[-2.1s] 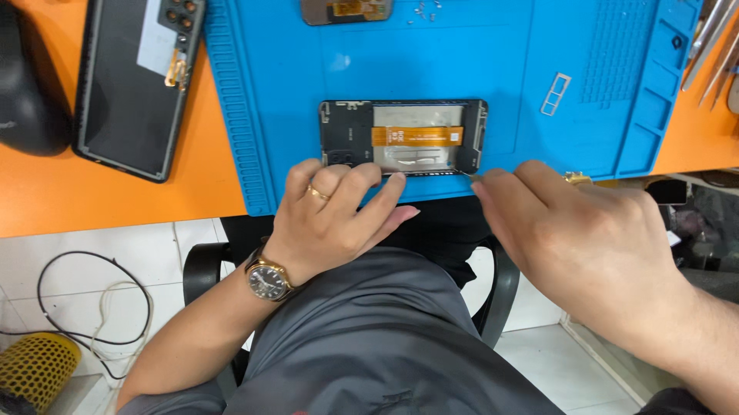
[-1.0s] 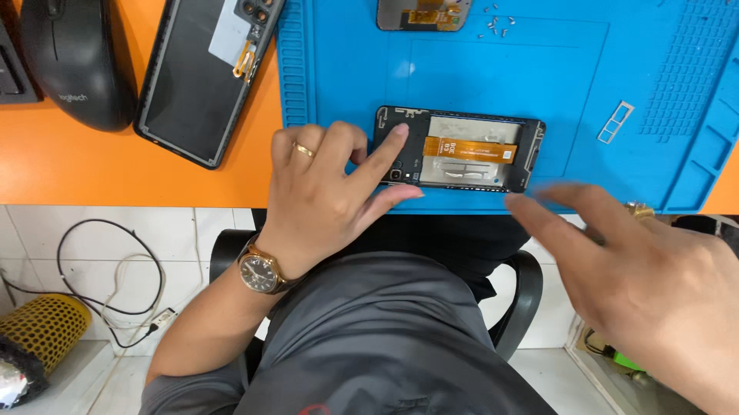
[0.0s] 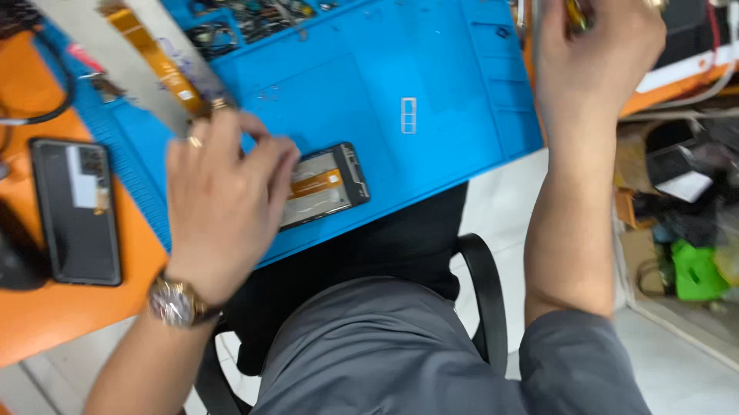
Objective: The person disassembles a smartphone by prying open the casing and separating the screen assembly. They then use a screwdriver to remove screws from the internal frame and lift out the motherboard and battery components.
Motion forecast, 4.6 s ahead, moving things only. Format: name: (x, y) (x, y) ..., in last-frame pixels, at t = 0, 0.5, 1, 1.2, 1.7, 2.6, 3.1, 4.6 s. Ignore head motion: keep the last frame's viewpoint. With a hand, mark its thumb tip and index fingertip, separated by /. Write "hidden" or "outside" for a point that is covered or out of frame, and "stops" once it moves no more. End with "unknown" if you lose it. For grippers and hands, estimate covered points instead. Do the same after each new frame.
opened smartphone body: (303, 191) (303, 191) (310, 184) (315, 190) (319, 192) (288, 209) (257, 182) (288, 215)
yellow precision screwdriver: (575, 14) (555, 33) (537, 50) stops
narrow black speaker cover: (352, 173) (352, 173) (346, 166) (339, 163) (348, 169) (346, 198) (373, 178) (335, 83)
orange flex cable: (314, 183) (314, 183) (319, 179) (323, 181) (330, 192) hidden hidden hidden
left hand: (293, 148)/(281, 150) (303, 154)/(293, 121) (325, 195)/(287, 155) (331, 196)/(286, 167) (335, 208)/(287, 194) (308, 220)/(264, 219) (256, 188)/(231, 204) (252, 214)/(257, 204)
right hand: outside/(570, 22) (542, 44)/(536, 54) (342, 178)/(338, 150) (327, 177)/(325, 138) (327, 188)/(333, 155) (327, 197)/(340, 198) (343, 176)/(358, 173) (319, 207)/(339, 200)

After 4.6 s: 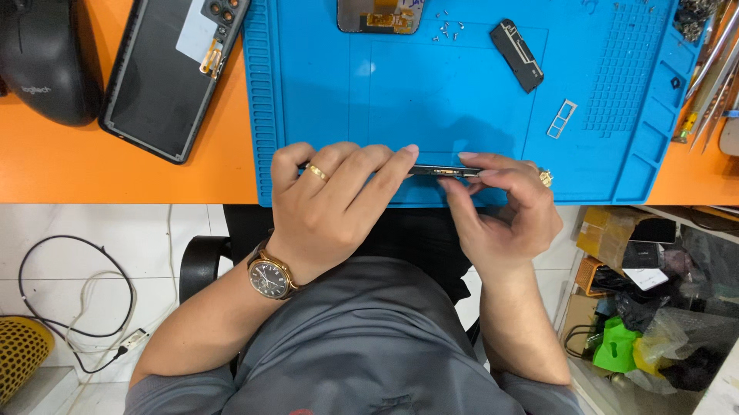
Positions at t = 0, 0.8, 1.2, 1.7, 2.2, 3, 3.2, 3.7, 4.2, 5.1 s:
opened smartphone body: (406, 171) (410, 170) (409, 163) (392, 171) (395, 169) (392, 166) (394, 146) (370, 102) (409, 147) (464, 260)
black motherboard cover: (460, 176) (460, 176) (460, 166) (457, 190) (458, 186) (438, 175) (428, 174) (515, 141) (503, 89) (511, 98)
orange flex cable: hidden hidden hidden hidden hidden hidden hidden (367, 122) (399, 180) (452, 289)
left hand: (403, 157)/(413, 149) (400, 156)/(404, 159) (401, 146)/(401, 153) (392, 163)/(402, 177) (395, 163)/(403, 174) (413, 166)/(399, 163) (399, 133)/(395, 133) (352, 95)/(344, 86) (375, 164)/(358, 150) (428, 310)/(421, 226)
right hand: (443, 175)/(486, 179) (438, 174)/(493, 182) (432, 170)/(490, 172) (437, 184)/(489, 197) (443, 180)/(486, 189) (416, 174)/(439, 171) (424, 173)/(460, 206) (510, 136)/(540, 123) (514, 116)/(520, 99) (471, 255)/(506, 246)

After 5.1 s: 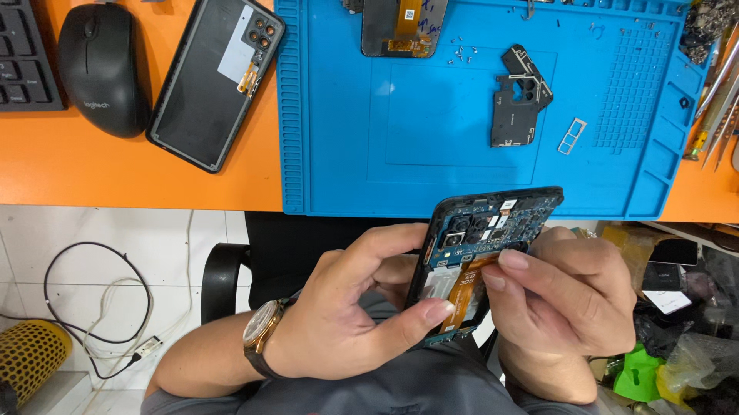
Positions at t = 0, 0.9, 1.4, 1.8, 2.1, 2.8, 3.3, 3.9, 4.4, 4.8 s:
opened smartphone body: (476, 263) (482, 265) (483, 260) (485, 264) (487, 267) (479, 267) (480, 266) (454, 201) (451, 197) (460, 207)
orange flex cable: (464, 290) (464, 292) (465, 286) (467, 289) (470, 292) (467, 295) (469, 294) (447, 223) (443, 214) (446, 228)
left hand: (441, 310)/(435, 231) (440, 291)/(441, 229) (442, 279)/(441, 215) (445, 283)/(445, 224) (447, 292)/(446, 238) (444, 301)/(440, 244) (445, 299)/(443, 238) (433, 225)/(427, 174) (432, 225)/(438, 181) (432, 224)/(432, 172)
right hand: (483, 262)/(516, 253) (490, 271)/(513, 266) (489, 273)/(511, 258) (493, 273)/(513, 261) (496, 271)/(513, 268) (489, 269)/(511, 267) (489, 269)/(512, 260) (466, 192)/(479, 190) (463, 190)/(482, 203) (468, 200)/(495, 185)

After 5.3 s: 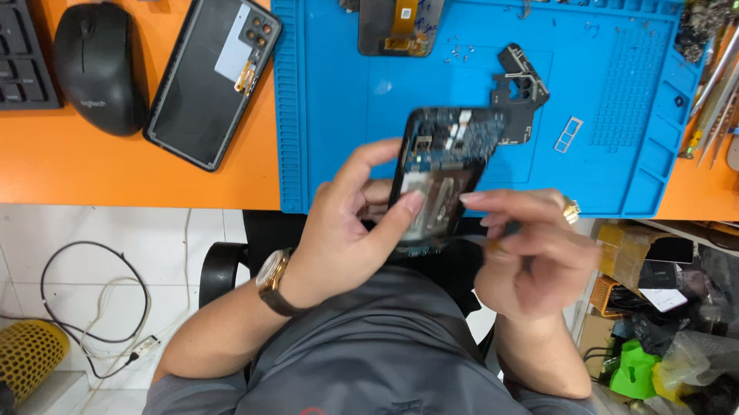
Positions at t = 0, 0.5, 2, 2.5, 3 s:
opened smartphone body: (443, 179) (409, 141) (398, 141) (390, 139) (290, 118)
orange flex cable: (479, 240) (507, 188) (474, 155) stops
left hand: (417, 200)/(410, 150) (386, 157)/(372, 106) (387, 155)/(362, 97) (375, 158)/(347, 96) (289, 151)/(232, 83)
right hand: (503, 234)/(506, 269) (551, 178)/(570, 176) (429, 208)/(430, 200) (444, 201)/(436, 190) (395, 179)/(395, 162)

